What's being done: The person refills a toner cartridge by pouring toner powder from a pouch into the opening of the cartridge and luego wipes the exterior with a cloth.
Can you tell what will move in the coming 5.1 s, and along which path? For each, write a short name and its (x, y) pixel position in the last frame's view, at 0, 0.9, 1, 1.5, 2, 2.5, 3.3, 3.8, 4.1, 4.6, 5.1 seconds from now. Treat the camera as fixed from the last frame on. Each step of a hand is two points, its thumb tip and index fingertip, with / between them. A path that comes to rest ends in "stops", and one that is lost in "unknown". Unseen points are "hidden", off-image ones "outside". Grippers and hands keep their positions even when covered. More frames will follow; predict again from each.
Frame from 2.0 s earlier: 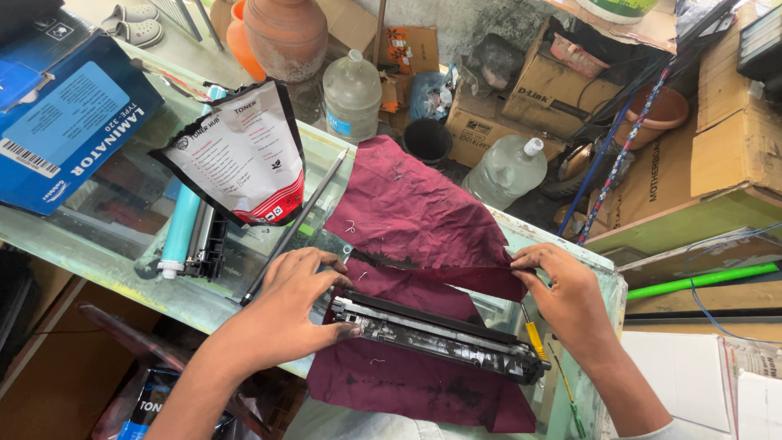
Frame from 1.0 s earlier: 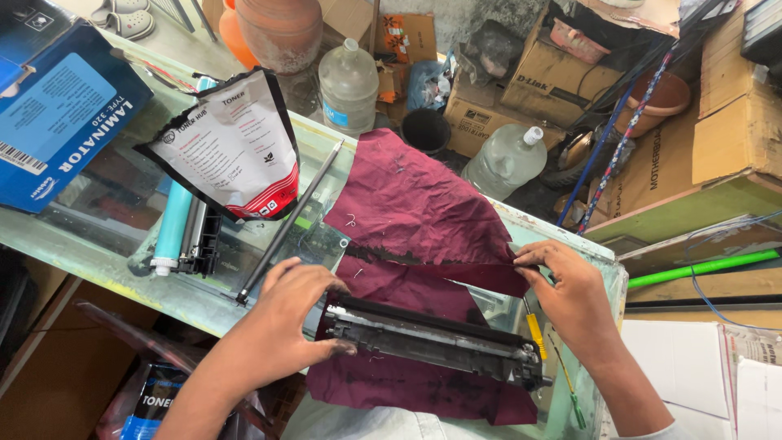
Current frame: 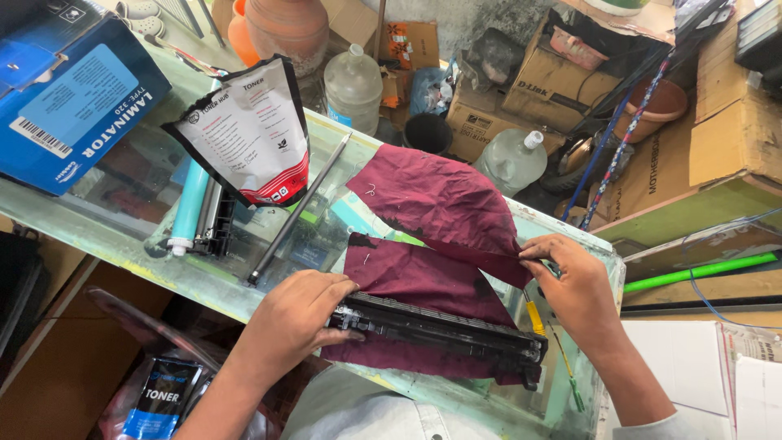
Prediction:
toner-stained maroon cloth: (440, 209) (444, 209) (444, 208) (445, 208) (447, 211) (450, 198) (466, 196) (469, 189) (467, 195) (461, 248) (474, 277)
left hand: (350, 342)/(351, 284) (347, 341)/(355, 276) (346, 340)/(354, 275) (336, 282)/(341, 237) (430, 154)/(416, 131) (420, 146)/(430, 133) (415, 150)/(430, 132) (414, 145)/(421, 137) (410, 146)/(420, 138) (394, 200)/(407, 190) (399, 275)/(415, 246)
right hand: (529, 266)/(526, 255) (532, 268)/(528, 257) (531, 269)/(528, 258) (531, 271)/(529, 259) (524, 274)/(525, 262) (525, 273)/(527, 261) (559, 271)/(558, 260) (573, 259)/(569, 250) (588, 259)/(585, 250) (612, 318)/(607, 306) (610, 338)/(605, 328)

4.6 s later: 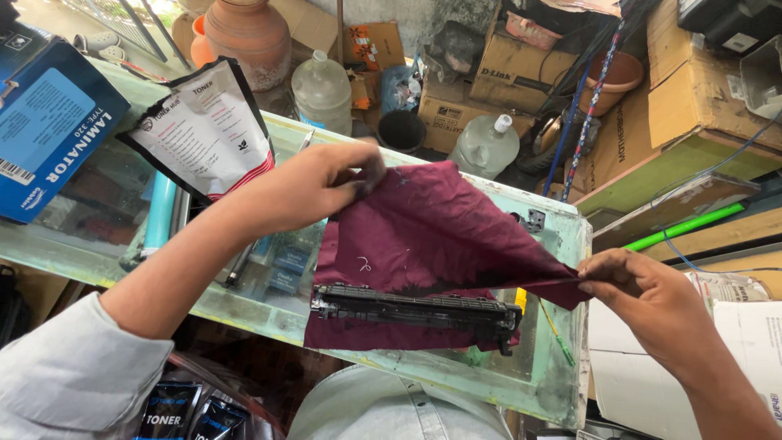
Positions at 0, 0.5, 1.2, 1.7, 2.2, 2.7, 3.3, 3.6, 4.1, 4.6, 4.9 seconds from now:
black toner cartridge: (415, 309) (415, 309) (418, 317) (417, 310) (420, 295) (420, 285) (425, 279) (421, 271) (426, 261) stops
toner-stained maroon cloth: (434, 235) (449, 262) (458, 262) (461, 254) (466, 239) (464, 233) (469, 233) (471, 224) (471, 211) (474, 194) (471, 199)
left hand: (360, 196)/(371, 184) (373, 268)/(385, 238) (360, 300)/(395, 240) (366, 284)/(403, 234) (367, 264)/(404, 224) (366, 256)/(404, 222) (389, 241)/(407, 219) (389, 237)/(409, 218) (387, 234)/(410, 195) (401, 203)/(424, 173) (394, 213)/(414, 184)
right hand: (588, 285)/(582, 275) (588, 305)/(582, 297) (593, 305)/(588, 295) (593, 294)/(586, 284) (593, 278)/(589, 268) (586, 269)/(585, 259) (585, 268)/(586, 257) (588, 265)/(587, 252) (598, 270)/(598, 256) (596, 250)/(597, 238) (591, 248)/(589, 240)

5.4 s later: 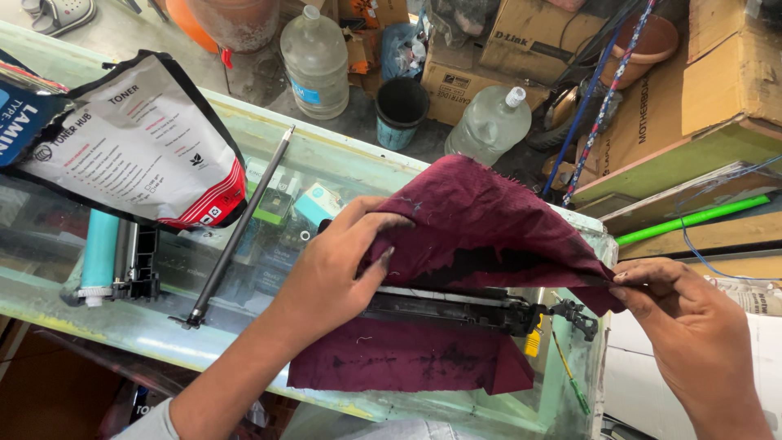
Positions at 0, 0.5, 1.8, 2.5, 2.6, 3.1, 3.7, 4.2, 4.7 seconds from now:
black toner cartridge: (424, 308) (424, 308) (424, 320) (426, 320) (426, 320) (426, 326) (424, 335) (421, 335) (416, 338)
toner-stained maroon cloth: (484, 231) (483, 242) (489, 252) (489, 249) (489, 249) (490, 254) stops
left hand: (389, 260)/(402, 224) (383, 272)/(394, 236) (378, 293)/(395, 260) (399, 311)/(391, 248) (400, 315)/(391, 249) (401, 330)/(386, 258) (396, 339)/(375, 264) stops
right hand: (623, 291)/(620, 278) (638, 301)/(639, 289) (637, 305)/(640, 291) (627, 306)/(632, 292) (628, 305)/(633, 293) (644, 306)/(654, 298) (658, 317)/(670, 313) (662, 320)/(646, 314) (678, 300)/(664, 293)

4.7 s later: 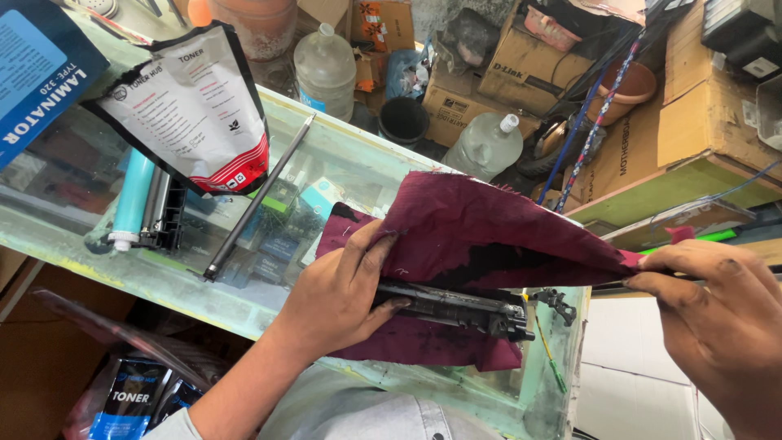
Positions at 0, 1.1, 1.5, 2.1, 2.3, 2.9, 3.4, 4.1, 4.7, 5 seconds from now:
toner-stained maroon cloth: (489, 236) (489, 234) (488, 234) (480, 235) (479, 235) (474, 241) (474, 239) (473, 235) (467, 242) (466, 241)
left hand: (399, 309)/(388, 235) (391, 281)/(385, 233) (404, 285)/(381, 229) (380, 278)/(382, 232) (376, 278)/(382, 231) (406, 288)/(382, 232) (404, 286)/(382, 231) stops
right hand: (652, 280)/(640, 270) (633, 277)/(615, 262) (593, 279)/(619, 266) (584, 290)/(556, 260) (575, 293)/(550, 270) (546, 296)/(548, 277) (538, 284)/(557, 272) (547, 281)/(539, 258) (541, 297)/(537, 277) (541, 299)/(537, 280)

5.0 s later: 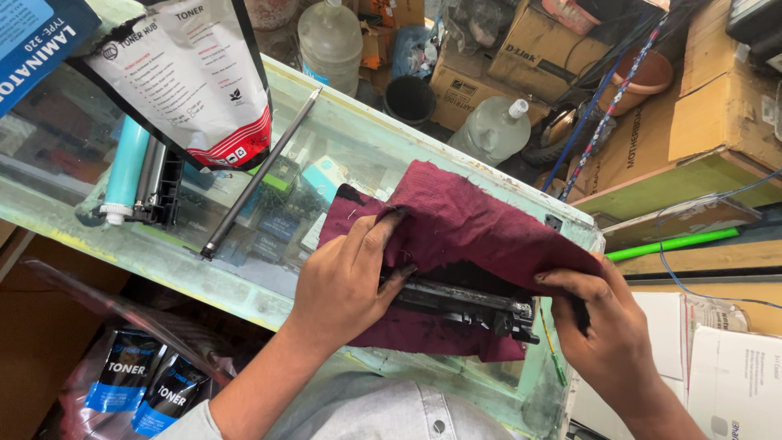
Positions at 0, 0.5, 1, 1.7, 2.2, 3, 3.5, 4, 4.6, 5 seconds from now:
toner-stained maroon cloth: (479, 232) (479, 232) (465, 240) (455, 242) (447, 242) (444, 243) (445, 241) stops
right hand: (552, 296)/(551, 277) (560, 292)/(548, 265) (532, 297)/(537, 249) (519, 289)/(514, 246) (528, 294)/(511, 253) (526, 297)/(497, 251) (528, 293)/(500, 246) (530, 290)/(503, 248) (517, 286)/(501, 237) (481, 284)/(492, 250)

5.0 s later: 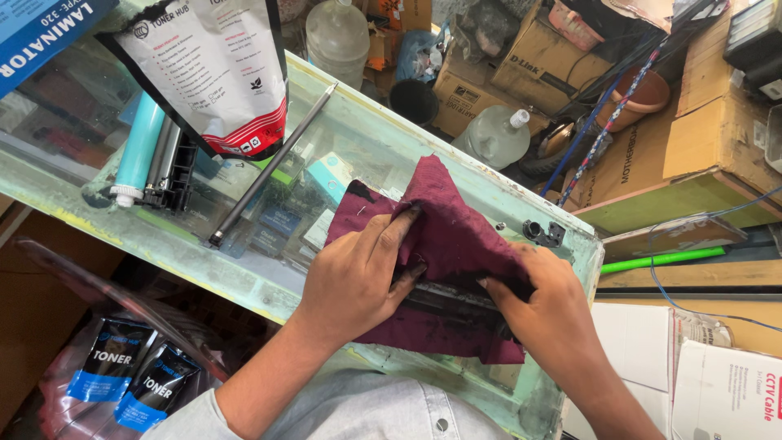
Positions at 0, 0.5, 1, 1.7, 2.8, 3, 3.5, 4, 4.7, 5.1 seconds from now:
black toner cartridge: (428, 298) (425, 299) (426, 297) (426, 299) (425, 299) (428, 300) (441, 301) (445, 304) (447, 293) (452, 296)
toner-stained maroon cloth: (455, 235) (449, 232) (451, 231) (455, 231) (451, 230) (454, 233) (478, 234) (459, 222) (439, 201) (444, 199)
left hand: (415, 274)/(410, 209) (413, 275)/(409, 208) (413, 274)/(409, 207) (414, 274)/(409, 208) (416, 274)/(407, 202) (421, 275)/(403, 202) (422, 260)/(400, 198) (420, 257)/(398, 192) (421, 265)/(407, 214) (418, 266)/(406, 229)
right hand: (489, 283)/(501, 250) (488, 278)/(491, 252) (496, 272)/(496, 246) (499, 272)/(497, 246) (491, 282)/(490, 250) (498, 285)/(498, 239) (532, 247)/(508, 202) (505, 203)/(485, 178) (492, 202)/(483, 170) (376, 207)/(367, 190)

